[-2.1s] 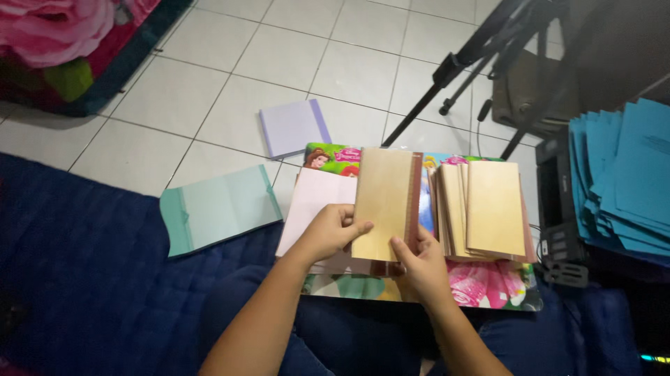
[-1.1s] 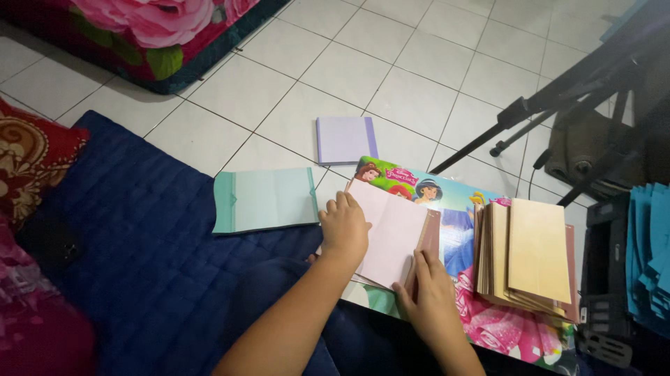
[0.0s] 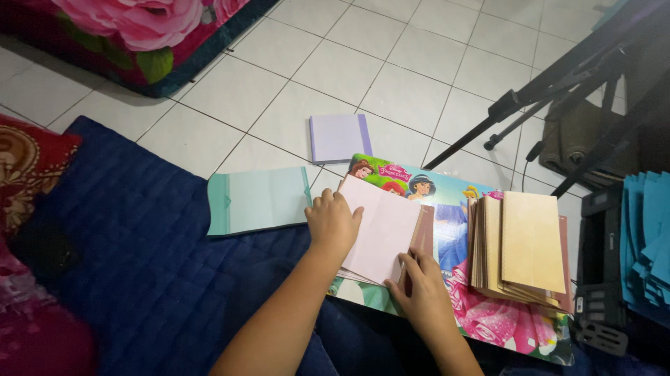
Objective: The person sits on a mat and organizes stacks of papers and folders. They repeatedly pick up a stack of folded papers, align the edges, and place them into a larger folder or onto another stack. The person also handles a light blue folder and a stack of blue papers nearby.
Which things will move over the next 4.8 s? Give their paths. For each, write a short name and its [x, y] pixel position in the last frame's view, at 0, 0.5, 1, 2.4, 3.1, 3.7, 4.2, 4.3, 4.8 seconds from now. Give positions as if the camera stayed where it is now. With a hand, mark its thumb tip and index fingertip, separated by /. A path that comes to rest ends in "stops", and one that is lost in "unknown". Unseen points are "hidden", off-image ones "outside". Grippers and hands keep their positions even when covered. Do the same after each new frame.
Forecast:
tan and pink card with brown edge: [379, 231] [379, 231] [380, 231] [431, 243] [458, 234] [402, 235] [511, 227] [540, 244] [534, 246]
left hand: [361, 208]/[340, 202] [359, 210]/[339, 203] [357, 207]/[350, 199] [384, 233]/[418, 216] [414, 259]/[403, 273] [382, 202]/[384, 217] [381, 242]/[387, 235] [365, 212]/[370, 208] [349, 222]/[324, 200]
right hand: [387, 285]/[399, 256] [387, 285]/[398, 257] [387, 285]/[399, 257] [419, 270]/[428, 243] [444, 263]/[453, 245] [409, 269]/[408, 253] [525, 270]/[563, 249] [549, 274]/[579, 258] [457, 275]/[498, 252]

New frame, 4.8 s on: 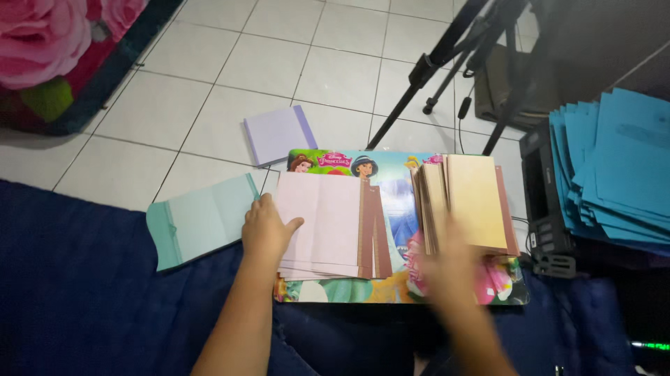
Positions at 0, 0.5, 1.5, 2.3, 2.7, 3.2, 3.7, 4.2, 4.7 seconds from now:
tan and pink card with brown edge: [322, 223] [343, 218] [479, 191] [482, 203] [482, 203] [482, 203] [482, 203] hidden hidden
tan and pink card with brown edge: hidden [294, 200] [294, 200] [327, 229] [321, 220] [362, 227] [386, 226] [473, 206] [487, 206]
left hand: [301, 221]/[271, 205] [328, 214]/[331, 212] [330, 222]/[336, 224] [300, 209]/[286, 215] [289, 204]/[281, 209] [285, 198]/[329, 200] [371, 231]/[378, 199] [326, 228]/[291, 208] [324, 233]/[293, 213]
right hand: [414, 247]/[447, 214] [359, 263]/[367, 238] [486, 215]/[496, 211] [408, 244]/[414, 218] [465, 219]/[471, 209] [372, 247]/[376, 231] [395, 242]/[403, 220] [490, 219]/[521, 195] [357, 264]/[385, 227]

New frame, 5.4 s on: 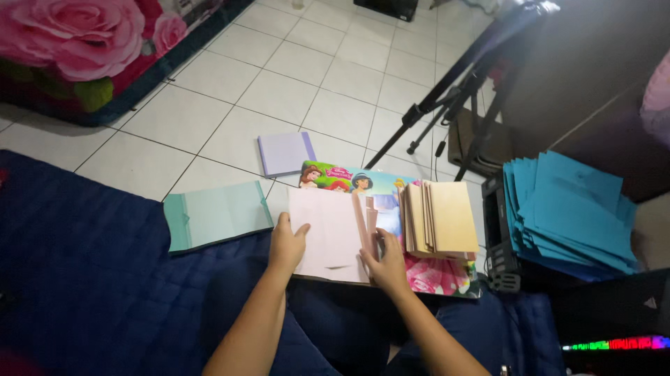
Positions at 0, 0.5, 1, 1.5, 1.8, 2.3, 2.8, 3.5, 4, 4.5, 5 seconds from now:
tan and pink card with brown edge: [327, 230] [338, 224] [351, 222] [355, 237] [366, 235] [371, 264] [453, 196] [447, 218] stops
tan and pink card with brown edge: hidden hidden hidden [327, 212] [327, 212] [327, 212] [327, 212] [327, 235] [341, 247] [345, 261] [363, 209]
left hand: [308, 226]/[294, 220] [306, 215]/[305, 210] [295, 212]/[320, 217] [334, 233]/[333, 228] [338, 237]/[344, 237] [336, 253]/[349, 248] [325, 226]/[320, 223] [321, 232]/[314, 232] [351, 245]/[355, 231] [349, 262]/[348, 268] [339, 234]/[343, 252]
right hand: [361, 252]/[376, 230] [367, 246]/[371, 236] [371, 245]/[375, 238] [359, 250]/[352, 237] [369, 244]/[377, 232] [427, 242]/[419, 242] [468, 226]/[484, 211] [364, 257]/[382, 237] [370, 245]/[371, 237] [384, 253]/[373, 254] [394, 249]/[400, 223]

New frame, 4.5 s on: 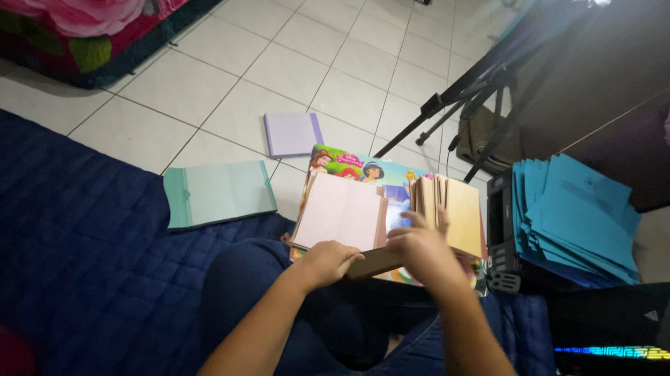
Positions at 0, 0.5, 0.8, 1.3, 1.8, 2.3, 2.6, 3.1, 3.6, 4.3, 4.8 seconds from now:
tan and pink card with brown edge: [375, 261] [399, 208] [484, 205] [464, 212] [468, 211] [468, 211] [468, 211] [468, 211] hidden hidden hidden
tan and pink card with brown edge: [339, 214] [339, 214] [339, 214] [339, 214] [361, 215] [372, 214] [368, 243] [391, 252] [499, 210] [497, 219] [501, 212]
stack of folded tan cards: [447, 215] [447, 215] [447, 215] [447, 215] [447, 215] [447, 215] [447, 215] [447, 215] [447, 215] [470, 224] [462, 220]
left hand: [359, 254]/[357, 260] [351, 226]/[355, 245] [331, 217]/[318, 208] [323, 231]/[301, 211] [331, 219]/[324, 220] [343, 221]/[334, 209] [347, 244]/[352, 244] [348, 248]/[358, 249] [414, 212]/[409, 214] [466, 220]/[446, 204] [467, 214]/[418, 190]
right hand: [396, 248]/[385, 248] [409, 246]/[416, 219] [481, 220]/[493, 211] [445, 233]/[467, 220] [459, 224]/[479, 213] [375, 236]/[377, 222] [381, 230]/[411, 203] [427, 236]/[420, 235] [491, 227]/[502, 222] [474, 236]/[479, 218] [468, 237]/[477, 213]

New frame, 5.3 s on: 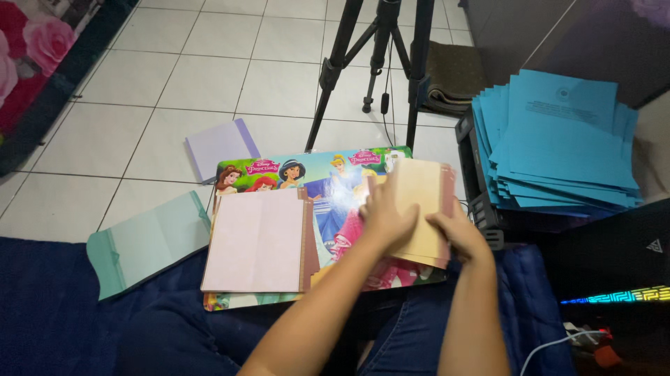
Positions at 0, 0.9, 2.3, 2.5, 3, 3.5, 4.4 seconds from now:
stack of folded tan cards: [417, 211] [394, 194] [408, 202] [376, 197] [369, 199] [388, 198] [393, 190]
left hand: [421, 206]/[394, 169] [391, 225]/[364, 158] [375, 224]/[380, 194] [356, 197]/[370, 183] [366, 224]/[368, 182] [391, 221]/[374, 188] [379, 222]/[367, 197]
right hand: [427, 216]/[435, 196] [396, 230]/[403, 193] [410, 213]/[416, 190] [411, 222]/[434, 177] [383, 223]/[399, 179] [385, 236]/[392, 203] [396, 231]/[399, 196]

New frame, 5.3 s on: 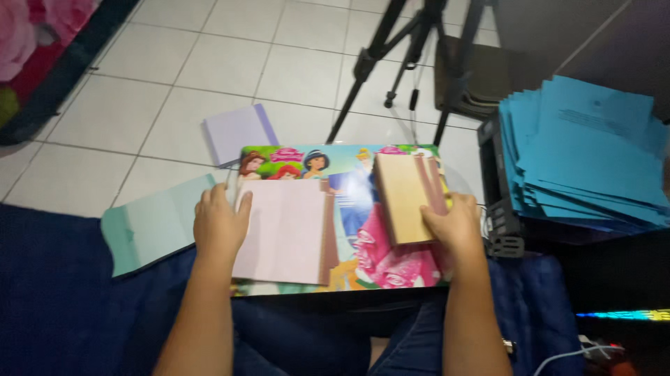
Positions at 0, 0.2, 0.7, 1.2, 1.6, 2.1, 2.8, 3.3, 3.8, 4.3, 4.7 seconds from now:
tan and pink card with brown edge: [283, 230] [283, 230] [277, 226] [279, 222] [316, 214] [320, 216] [423, 186] [416, 190] [410, 187] stops
tan and pink card with brown edge: hidden hidden hidden hidden [218, 208] [218, 208] [218, 208] [218, 208] [212, 209] [265, 232] [328, 208]
stack of folded tan cards: [407, 201] [372, 197] stops
left hand: [247, 194]/[226, 189] [262, 227]/[228, 216] [251, 208]/[247, 203] [237, 198]/[237, 195] [224, 184]/[292, 197] [306, 214]/[307, 225] [290, 213]/[295, 218] [272, 226]/[236, 212] [234, 197]/[228, 191] [301, 224]/[291, 205] [314, 255]/[322, 242]
right hand: [422, 208]/[447, 199] [419, 208]/[452, 179] [312, 227]/[340, 199] [331, 220]/[341, 199] [344, 215]/[323, 212] [323, 222]/[329, 207] [450, 199]/[449, 184] [426, 198]/[432, 188] [307, 244]/[337, 199] [326, 228]/[327, 213] [368, 217]/[386, 194]

